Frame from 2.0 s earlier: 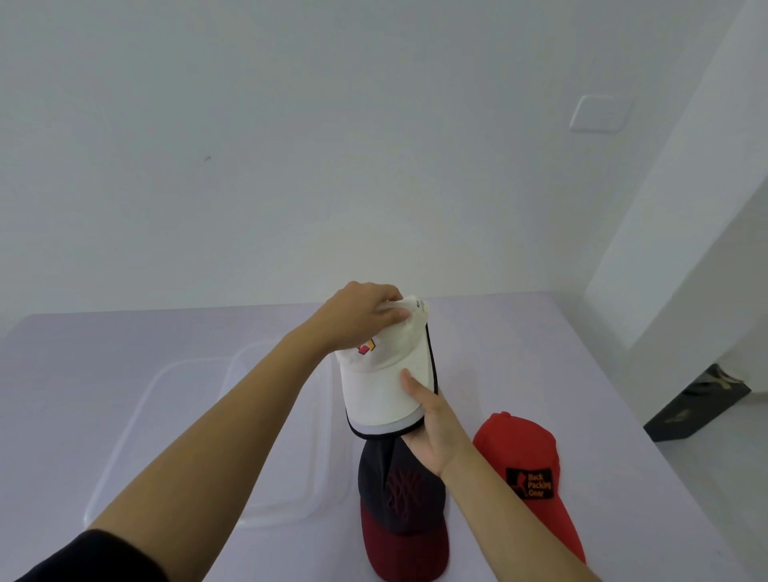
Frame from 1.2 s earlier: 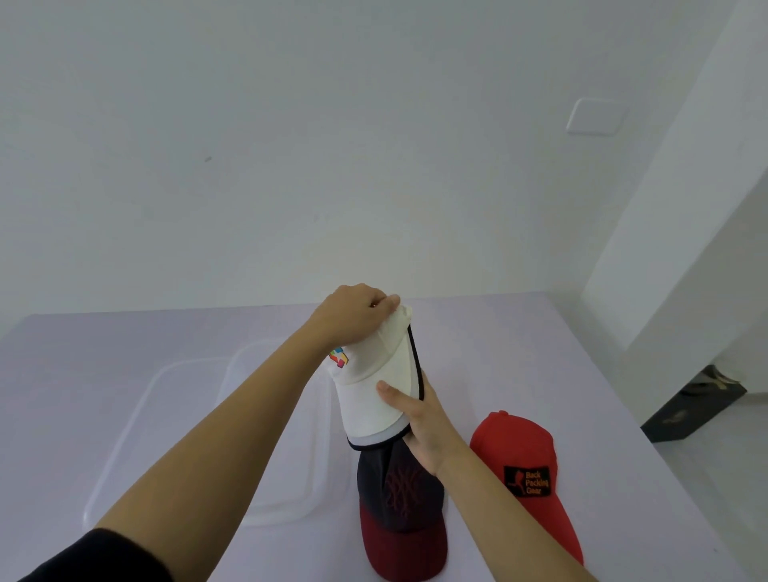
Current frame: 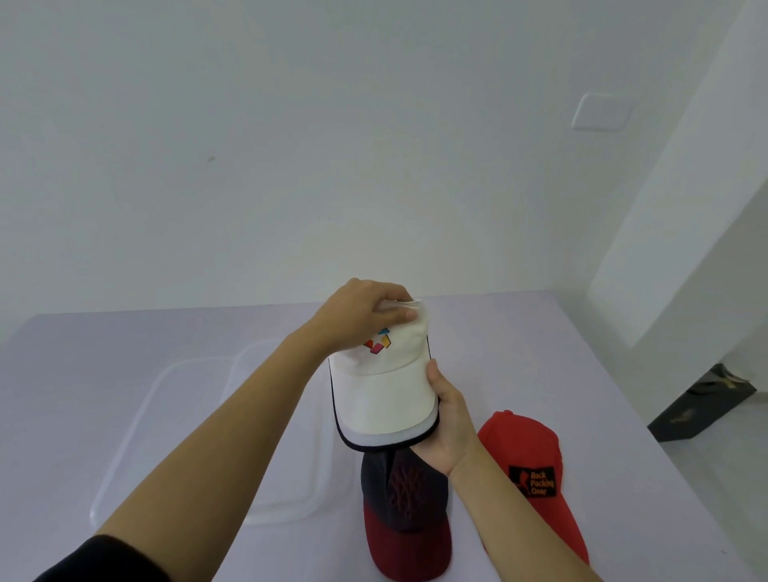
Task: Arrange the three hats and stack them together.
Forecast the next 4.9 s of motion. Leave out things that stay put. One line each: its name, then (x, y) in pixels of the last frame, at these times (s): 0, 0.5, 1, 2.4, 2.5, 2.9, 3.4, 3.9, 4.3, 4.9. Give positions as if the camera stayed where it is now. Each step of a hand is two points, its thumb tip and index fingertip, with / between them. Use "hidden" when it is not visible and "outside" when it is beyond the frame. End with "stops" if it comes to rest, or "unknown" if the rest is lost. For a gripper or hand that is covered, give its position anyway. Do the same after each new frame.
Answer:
white cap with colorful logo: (384, 377) (388, 371) (385, 381) (380, 365) (378, 363) (398, 351) (389, 348) (389, 382) stops
left hand: (414, 306)/(410, 313) (403, 314)/(393, 301) (405, 316)/(408, 301) (355, 287)/(348, 315) (343, 279)/(345, 305) (361, 350)/(372, 349) (364, 361)/(365, 353) (364, 378)/(365, 381) (370, 358)/(357, 344) (364, 343)/(365, 346)
right hand: (424, 357)/(389, 352) (406, 369)/(386, 362) (405, 375)/(385, 370) (406, 370)/(382, 358) (403, 372)/(379, 359) (423, 350)/(403, 347) (408, 348)/(399, 351) (406, 382)/(407, 391) (401, 354)/(413, 342) (399, 343)/(403, 345)

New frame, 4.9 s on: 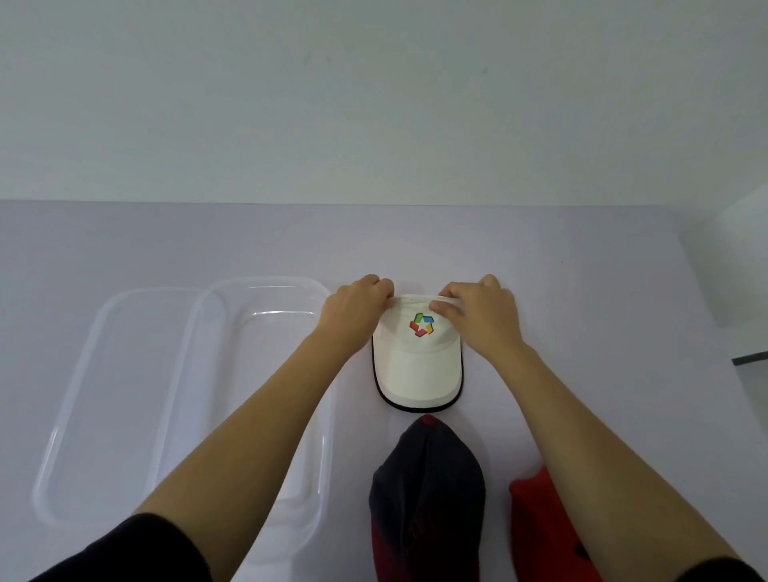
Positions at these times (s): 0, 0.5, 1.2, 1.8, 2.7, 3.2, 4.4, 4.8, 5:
white cap with colorful logo: (418, 352) (416, 353) (417, 349) (421, 340) (414, 334) stops
dark gray cap with maroon brim: (427, 506) (427, 506) (427, 506) (427, 506) (427, 506) (427, 506) (421, 519) (412, 540) (410, 558)
red cap with black patch: (550, 534) (550, 534) (550, 534) (550, 534) (601, 558) (596, 544) (584, 523) stops
left hand: (380, 292)/(382, 294) (400, 295)/(395, 304) (398, 338)/(397, 328) (406, 333)/(377, 308) (555, 472)/(549, 466) (580, 463)/(553, 455) (425, 478)/(385, 452) (420, 510)/(405, 493) (415, 525)/(408, 499)
right hand: (434, 299)/(439, 297) (429, 299)/(435, 307) (417, 351)/(431, 319) (434, 348)/(456, 310) (632, 453)/(639, 494) (618, 449)/(607, 461) (436, 536)/(446, 437) (425, 548)/(415, 497) (423, 566)/(411, 506)

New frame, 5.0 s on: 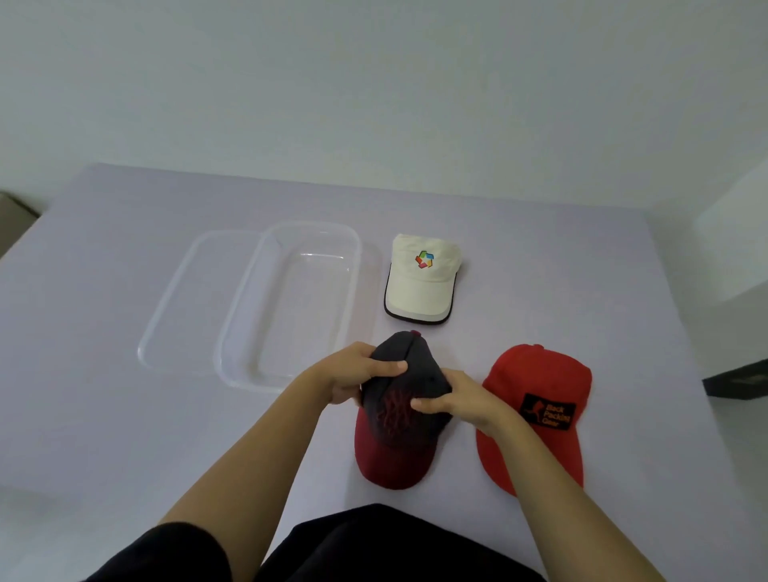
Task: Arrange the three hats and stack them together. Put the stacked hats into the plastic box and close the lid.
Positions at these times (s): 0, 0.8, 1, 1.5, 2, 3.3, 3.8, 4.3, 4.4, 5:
dark gray cap with maroon brim: (400, 408) (249, 348) (250, 317) (286, 318) (297, 332) (303, 316) stops
red cap with black patch: (540, 412) (540, 412) (540, 412) (540, 412) (540, 412) (537, 420) (534, 419) (436, 376) (401, 366) (238, 296)
left hand: (405, 367)/(403, 367) (253, 325)/(272, 314) (250, 296)/(266, 288) (293, 308)/(300, 303) (303, 310)/(300, 275) (549, 389)/(539, 368) (538, 372)/(532, 379) (439, 315)/(451, 315) (396, 308)/(411, 301) (204, 239)/(252, 254)
right hand: (408, 402)/(405, 377) (278, 326)/(286, 295) (290, 287)/(308, 274) (344, 340)/(357, 324) (346, 340)/(361, 325) (519, 420)/(584, 374) (515, 410)/(566, 373) (406, 371)/(488, 324) (362, 360)/(443, 310) (207, 303)/(320, 236)

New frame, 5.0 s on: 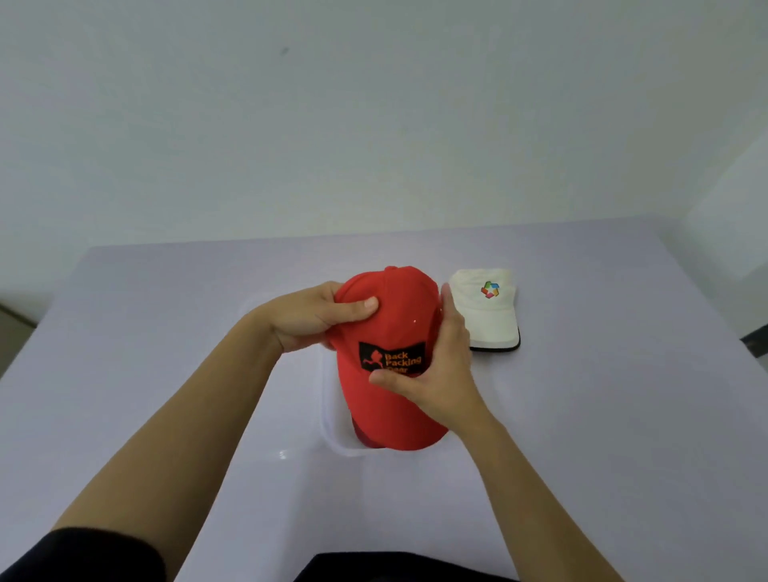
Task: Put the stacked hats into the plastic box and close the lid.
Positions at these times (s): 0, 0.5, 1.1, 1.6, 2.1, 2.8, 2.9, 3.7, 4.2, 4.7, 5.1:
white cap with colorful logo: (486, 308) (486, 308) (486, 308) (486, 308) (486, 308) (486, 308) (486, 308) (489, 312) (502, 297) (480, 286) (414, 260)
dark gray cap with maroon brim: (364, 437) (384, 383) (378, 392) (373, 397) (383, 381) (388, 391) (393, 395) stops
red cap with black patch: (390, 358) (336, 238) (357, 242) (396, 332) (387, 308) (417, 318) stops
left hand: (378, 305)/(384, 313) (333, 204)/(339, 215) (346, 222)/(358, 225) (395, 333)/(389, 353) (382, 309)/(380, 310) (383, 333)/(373, 310) (381, 324)/(369, 298) (495, 292)/(480, 288) (503, 275)/(502, 274) (477, 256)/(478, 251) (400, 237)/(404, 235)
right hand: (372, 370)/(444, 285) (374, 380)/(401, 311) (380, 400)/(392, 325) (375, 419)/(397, 335) (382, 382)/(409, 305) (389, 394)/(407, 313) (392, 378)/(416, 310) (476, 331)/(511, 310) (510, 301)/(519, 291) (502, 277)/(481, 260) (477, 248)/(438, 252)

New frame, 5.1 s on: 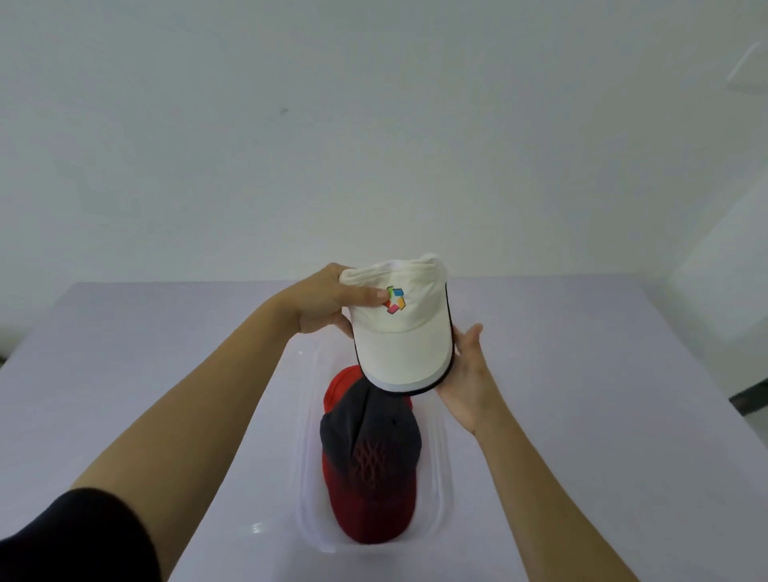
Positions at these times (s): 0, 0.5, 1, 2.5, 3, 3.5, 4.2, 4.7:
white cap with colorful logo: (401, 324) (352, 290) (372, 316) (370, 363) (370, 359) (365, 354) stops
red cap with black patch: (342, 384) (351, 372) (348, 383) (368, 385) (368, 385) (365, 376) stops
clear plastic lid: (264, 444) (264, 444) (264, 444) (264, 444) (264, 444) (264, 444) (264, 444) (254, 430)
left hand: (386, 302)/(391, 299) (338, 273)/(343, 271) (367, 311)/(354, 309) (350, 359)/(329, 365) (343, 343)/(345, 336) (341, 377)/(338, 376) (337, 410)/(330, 396) (237, 461)/(174, 475)
right hand: (464, 319)/(426, 314) (364, 432)/(381, 360) (364, 455)/(375, 366) (401, 354)/(407, 359) (395, 344)/(396, 336) (384, 381)/(395, 372) (391, 417)/(408, 393) (421, 474)/(436, 422)

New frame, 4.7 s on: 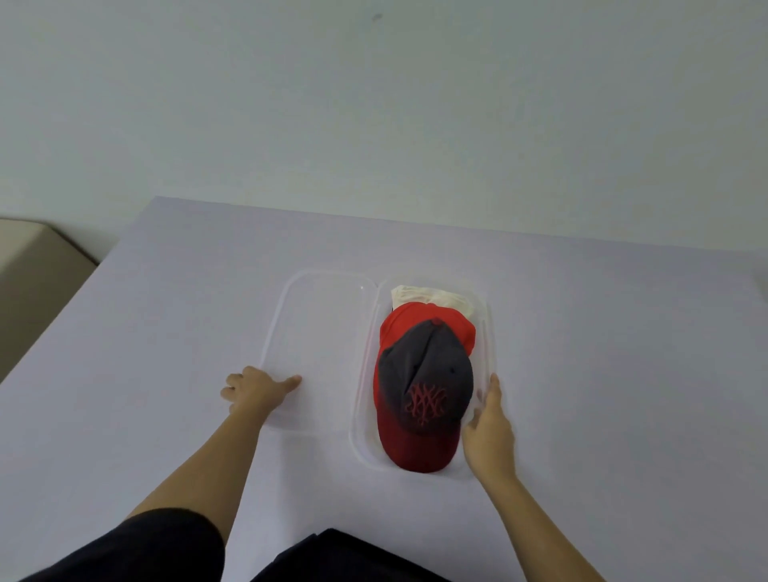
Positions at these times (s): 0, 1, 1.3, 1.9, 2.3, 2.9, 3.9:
white cap with colorful logo: (432, 296) (432, 296) (432, 296) (432, 296) (432, 296) (432, 296) (460, 223)
dark gray cap with maroon brim: (424, 394) (424, 394) (424, 394) (424, 394) (424, 394) (424, 394) (454, 305)
red cap with black patch: (426, 316) (426, 316) (426, 316) (426, 316) (426, 316) (426, 316) (458, 241)
clear plastic lid: (316, 353) (401, 311) (429, 372) (428, 369) (428, 370) (427, 372) (460, 290)
clear plastic box: (424, 377) (424, 377) (424, 377) (424, 377) (424, 377) (424, 377) (456, 304)
left hand: (299, 377)/(244, 380) (344, 343)/(325, 302) (380, 335)/(358, 342) (386, 341)/(378, 313) (386, 342)/(376, 314) (384, 348)/(376, 320) (421, 302)/(395, 295)
right hand: (474, 419)/(496, 374) (513, 332)/(511, 312) (487, 349)/(505, 328) (477, 356)/(497, 335) (476, 353)/(495, 335) (477, 359)/(497, 342) (488, 322)/(511, 319)

